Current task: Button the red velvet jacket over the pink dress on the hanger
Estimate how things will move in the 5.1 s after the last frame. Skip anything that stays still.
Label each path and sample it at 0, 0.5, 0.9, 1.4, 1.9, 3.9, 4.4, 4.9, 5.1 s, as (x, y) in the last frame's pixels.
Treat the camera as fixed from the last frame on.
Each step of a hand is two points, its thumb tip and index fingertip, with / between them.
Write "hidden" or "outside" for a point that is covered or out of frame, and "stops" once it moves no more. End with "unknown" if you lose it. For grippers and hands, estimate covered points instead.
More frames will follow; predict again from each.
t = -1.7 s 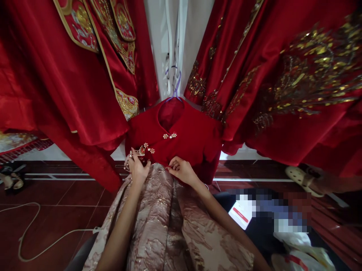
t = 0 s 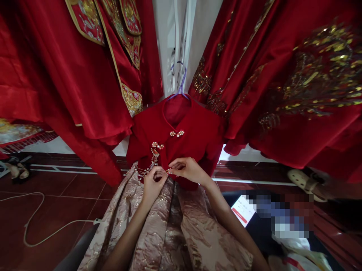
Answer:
red satin robe with gold-edged embroidered panels: (101, 64) (101, 64) (101, 64) (101, 64) (101, 64) hidden hidden (87, 79) (87, 79)
left hand: (168, 175)/(165, 173) (170, 175)/(166, 174) (170, 175)/(168, 170) (170, 173)/(169, 170) (161, 126)/(164, 124) unknown
right hand: (170, 172)/(168, 168) (171, 172)/(169, 171) (173, 171)/(166, 160) (174, 168)/(164, 159) (180, 168)/(173, 162) (166, 167)/(163, 165) (170, 174)/(165, 169) (180, 165)/(179, 166) (177, 165)/(175, 164)

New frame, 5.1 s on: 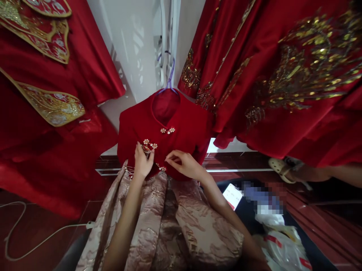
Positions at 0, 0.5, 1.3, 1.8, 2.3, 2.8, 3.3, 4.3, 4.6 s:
red velvet jacket: (165, 139) (164, 140) (165, 138) (166, 139) (165, 138) (166, 137) (169, 141) (169, 119) (168, 117)
left hand: (152, 150)/(138, 141) (148, 163)/(143, 161) (159, 171)/(159, 167) (161, 171)/(159, 170) (149, 147)/(151, 146) (163, 136)/(164, 134) (171, 132)/(173, 133) (129, 118)/(130, 105) (123, 108)/(122, 108)
right hand: (168, 162)/(166, 162) (164, 165)/(163, 161) (165, 165)/(161, 164) (164, 171)/(162, 166) (172, 172)/(171, 169) (169, 177)/(168, 171) (169, 172)/(167, 168) (188, 116)/(198, 115) (200, 107)/(206, 115)

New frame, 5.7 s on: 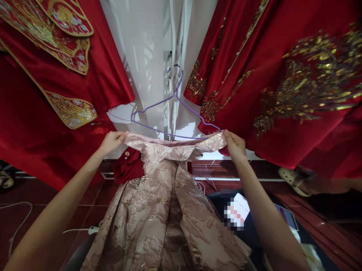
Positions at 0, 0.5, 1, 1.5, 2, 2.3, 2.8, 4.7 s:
red velvet jacket: (129, 164) (129, 164) (129, 164) (129, 164) (129, 164) (129, 164) (129, 164) (165, 127)
pink brocade dress: (167, 207) (168, 211) (167, 212) (166, 209) (167, 208) (167, 207) (167, 206) (168, 229)
left hand: (129, 134)/(125, 142) (180, 143)/(181, 143) (174, 148)/(172, 148) (184, 142)/(184, 145) (127, 132)/(128, 133) (125, 128)/(126, 128) (118, 110)/(122, 108) (162, 111)/(157, 116)
right hand: (226, 133)/(220, 135) (216, 144)/(214, 146) (233, 135)/(227, 140) (207, 111)/(205, 117) (207, 112)/(208, 117) (207, 112)/(208, 116) (206, 113)/(207, 119) (201, 120)/(204, 117)

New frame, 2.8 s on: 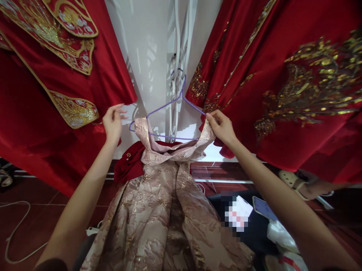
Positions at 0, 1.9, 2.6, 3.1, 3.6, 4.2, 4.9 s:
red velvet jacket: (131, 161) (167, 129) (179, 130) (176, 131) (177, 142) (176, 145) (176, 145)
pink brocade dress: (169, 207) (172, 232) stops
left hand: (120, 111)/(125, 109) (164, 113)/(159, 117) (167, 115)/(164, 118) (170, 131)/(168, 134) (171, 144)/(171, 137) (171, 147)/(171, 145) (173, 146)/(173, 144)
right hand: (208, 115)/(209, 121) (203, 122)/(205, 118) (200, 127)/(198, 126) (187, 141)/(186, 141) (182, 144)/(178, 140) (177, 146)/(180, 142) (178, 144)/(178, 137)

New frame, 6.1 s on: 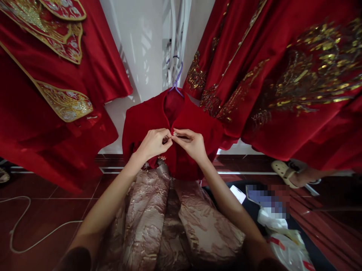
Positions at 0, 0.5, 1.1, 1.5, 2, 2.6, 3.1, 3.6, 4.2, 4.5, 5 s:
left hand: (171, 140)/(171, 141) (170, 139)/(171, 141) (172, 137)/(174, 135) (177, 154)/(172, 138) (173, 149)/(175, 138) (170, 161)/(168, 163) (160, 158)/(165, 157) (151, 147)/(148, 144) (155, 145)/(152, 141) (153, 146)/(151, 143) (157, 158)/(157, 154)
right hand: (174, 139)/(174, 131) (174, 138)/(174, 131) (175, 137)/(176, 130) (178, 133)/(180, 129) (186, 148)/(186, 149) (182, 153)/(179, 146) (163, 159)/(163, 150) (165, 156)/(163, 153) (157, 142)/(158, 141) (157, 143)/(157, 141) (172, 162)/(168, 161)

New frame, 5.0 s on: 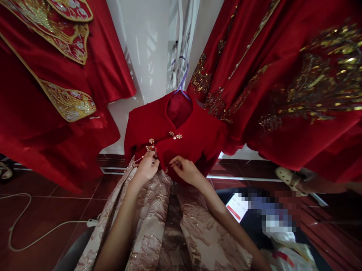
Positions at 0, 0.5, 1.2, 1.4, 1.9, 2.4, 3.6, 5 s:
left hand: (159, 161)/(159, 158) (154, 167)/(145, 153) (148, 164)/(140, 146) (153, 164)/(145, 154) (157, 166)/(154, 164) (157, 168)/(157, 163) (147, 168)/(148, 166) (152, 153)/(152, 151)
right hand: (174, 166)/(170, 165) (164, 176)/(167, 172) (175, 171)/(173, 167) (170, 167)/(171, 163) (166, 165)/(165, 164) (165, 167)/(163, 166) (181, 154)/(181, 153) (167, 173)/(167, 169)

